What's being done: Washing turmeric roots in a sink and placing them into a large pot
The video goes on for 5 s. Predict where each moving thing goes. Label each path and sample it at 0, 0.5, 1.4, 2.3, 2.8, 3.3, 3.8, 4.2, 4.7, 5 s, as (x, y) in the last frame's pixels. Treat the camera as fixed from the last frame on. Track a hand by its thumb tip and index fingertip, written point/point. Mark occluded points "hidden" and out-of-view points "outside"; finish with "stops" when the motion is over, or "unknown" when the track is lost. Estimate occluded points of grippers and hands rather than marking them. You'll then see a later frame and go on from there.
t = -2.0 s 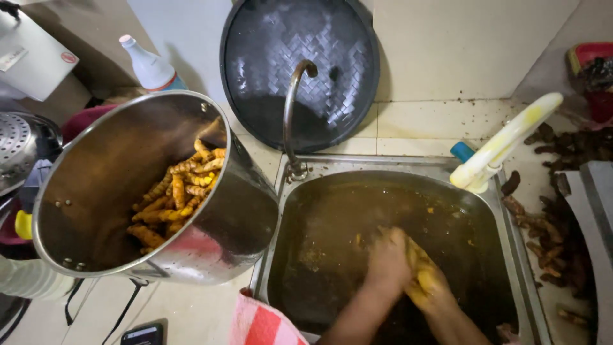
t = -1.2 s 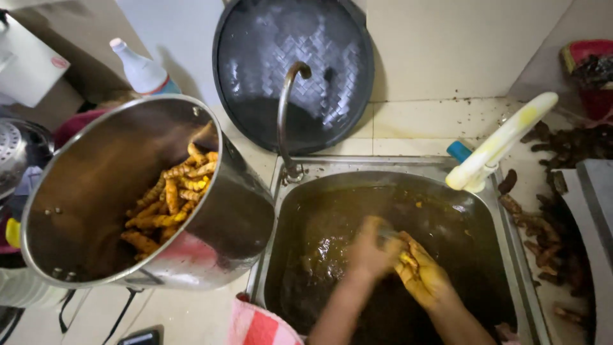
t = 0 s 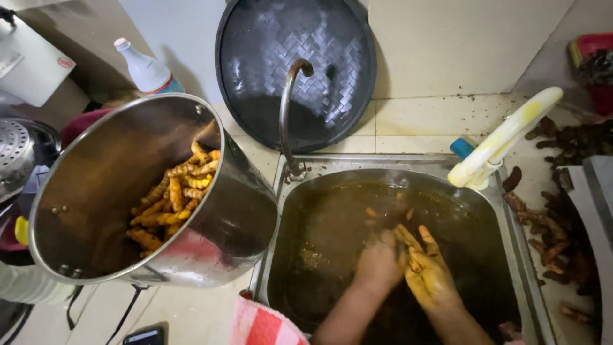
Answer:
steel wool scrubber: (398, 250) (401, 249) (417, 247) (379, 238) (382, 236) (418, 254) (409, 253) (366, 241) (375, 274) (378, 275)
small turmeric root: (414, 262) (414, 265) hidden (405, 251) (396, 249) (400, 253) (404, 257) (408, 260) (382, 243) (389, 251)
left hand: (406, 255)/(395, 244) (404, 254)/(401, 242) (420, 262)/(410, 241) (383, 238)/(381, 229) (377, 239)/(375, 231) (413, 257)/(414, 244) (411, 250)/(403, 241) (377, 241)/(379, 230) (386, 251)/(389, 245) (387, 252)/(388, 253)
right hand: (413, 253)/(424, 228) (412, 252)/(422, 230) (416, 247)/(409, 243) (407, 250)/(397, 237) (397, 256)/(397, 236) (415, 248)/(401, 234) (436, 237)/(408, 250) (439, 233)/(392, 229) (394, 247)/(381, 237) (398, 243)/(397, 241)

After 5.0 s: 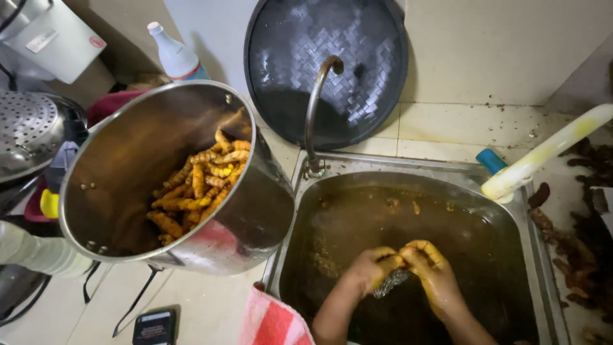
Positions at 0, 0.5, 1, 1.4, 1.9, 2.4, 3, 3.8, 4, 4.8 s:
steel wool scrubber: (390, 282) (336, 274) (342, 272) (345, 277) hidden hidden (398, 255) hidden hidden hidden
small turmeric root: (402, 258) (348, 257) (353, 259) (365, 263) (330, 264) hidden hidden hidden hidden hidden
knobbly turmeric root: hidden hidden (394, 266) (422, 277) (415, 277) (418, 280) (415, 275) (422, 276) (424, 276) (428, 279)
left hand: (401, 259)/(401, 260) (347, 268)/(345, 260) (351, 268)/(348, 262) (360, 270)/(361, 262) (315, 286)/(330, 268) (314, 216)/(304, 194) (413, 258)/(406, 249) (422, 265)/(423, 258) (389, 239)/(378, 230) (430, 246)/(422, 240)
right hand: (413, 251)/(411, 249) (385, 253)/(365, 215) (402, 227)/(396, 242) (420, 249)/(396, 266) (418, 266)/(400, 254) (414, 256)/(416, 257) (421, 254)/(416, 260) (411, 262)/(417, 274) (420, 253)/(422, 270) (423, 246)/(413, 242)

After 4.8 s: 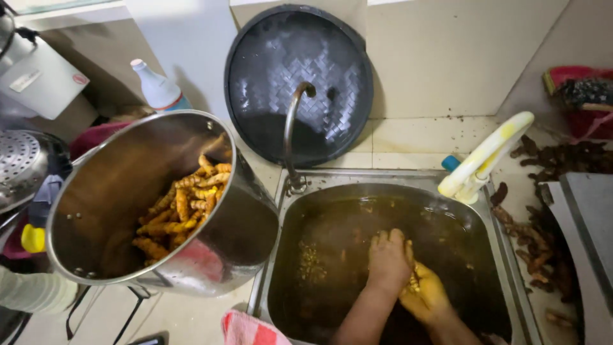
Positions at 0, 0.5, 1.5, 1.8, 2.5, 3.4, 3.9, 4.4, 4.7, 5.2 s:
steel wool scrubber: hidden hidden (402, 278) (400, 269) (392, 256) (330, 256) stops
knobbly turmeric root: (413, 281) (402, 274) hidden hidden (409, 266) (405, 265) (275, 179) hidden hidden hidden
left hand: (411, 249)/(403, 243) (371, 223)/(360, 226) (410, 275)/(401, 258) (406, 270)/(394, 260) (394, 258)/(391, 248) (337, 257)/(336, 251) (337, 261)/(325, 244) (336, 260)/(326, 249) stops
right hand: (406, 250)/(396, 247) (403, 261)/(389, 250) (441, 252)/(396, 255) (440, 251)/(390, 254) (413, 258)/(403, 250) (407, 254)/(396, 254) (271, 193)/(263, 170) (377, 218)/(375, 214) (405, 251)/(407, 253) (400, 269)/(396, 310)

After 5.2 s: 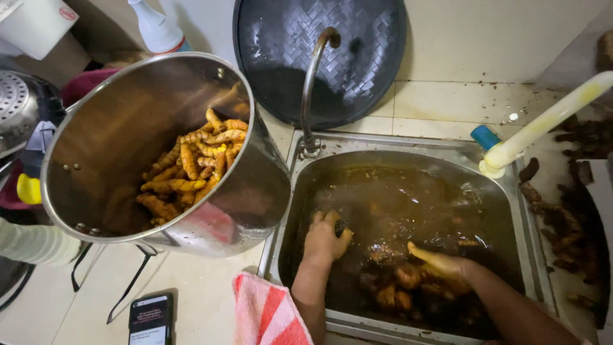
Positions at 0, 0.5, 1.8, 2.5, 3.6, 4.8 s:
steel wool scrubber: (339, 227) (338, 228) (369, 195) (412, 216) hidden (399, 250)
handful of turmeric roots: (414, 280) (420, 268) (413, 238) (411, 249) (409, 223) (414, 235)
left hand: (348, 232)/(337, 220) (346, 232)/(339, 222) (385, 191)/(379, 196) (423, 220)/(409, 211) (433, 234)/(435, 213) (413, 254)/(407, 241)
right hand: (410, 242)/(402, 281) (410, 244)/(393, 255) (425, 225)/(407, 215) (410, 226)/(404, 221) (414, 225)/(400, 218) (428, 220)/(407, 215)

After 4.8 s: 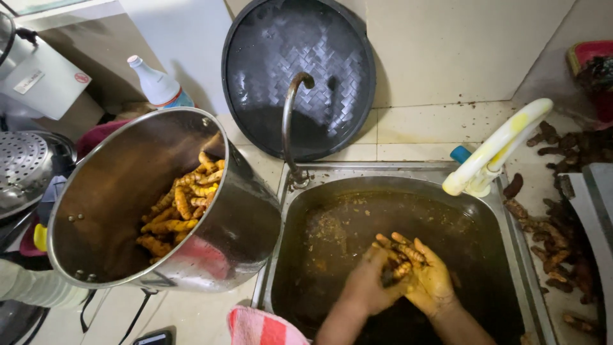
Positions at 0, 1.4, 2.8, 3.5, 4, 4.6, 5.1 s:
steel wool scrubber: (388, 273) hidden (364, 240) (375, 235) (376, 248) (372, 275) (373, 249)
handful of turmeric roots: (403, 257) (392, 294) (389, 275) (396, 276) (394, 285) (389, 271) (397, 269)
left hand: (401, 276)/(395, 264) (381, 251)/(378, 248) (373, 236)/(356, 229) (385, 237)/(375, 230) (391, 250)/(387, 250) (385, 258)/(384, 264) (383, 246)/(374, 239)
right hand: (416, 241)/(395, 236) (381, 273)/(379, 277) (386, 253)/(377, 262) (391, 256)/(391, 261) (386, 273)/(388, 279) (382, 273)/(386, 252) (388, 270)/(397, 277)

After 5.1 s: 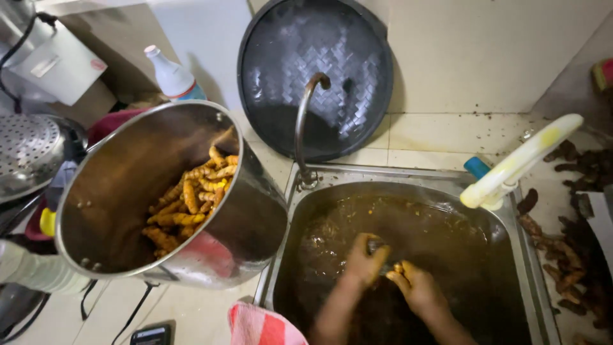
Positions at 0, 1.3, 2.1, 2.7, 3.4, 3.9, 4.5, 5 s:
steel wool scrubber: (377, 251) (380, 242) (372, 240) (376, 249) (381, 260) (394, 272) (387, 276) hidden
handful of turmeric roots: (399, 273) (398, 280) (387, 275) (400, 270) (400, 278) (413, 263) (406, 258) (405, 260)
left hand: (387, 249)/(378, 242) (391, 239)/(383, 240) (377, 237)/(371, 233) (363, 251)/(349, 237) (392, 263)/(394, 250) (415, 282)/(395, 269) (395, 260)/(394, 258) (370, 271)/(363, 249)
right hand: (391, 274)/(400, 281) (395, 264)/(390, 267) (386, 273)/(379, 265) (400, 250)/(396, 264) (399, 253)/(394, 270) (433, 244)/(422, 257) (412, 249)/(401, 242) (407, 249)/(393, 240)

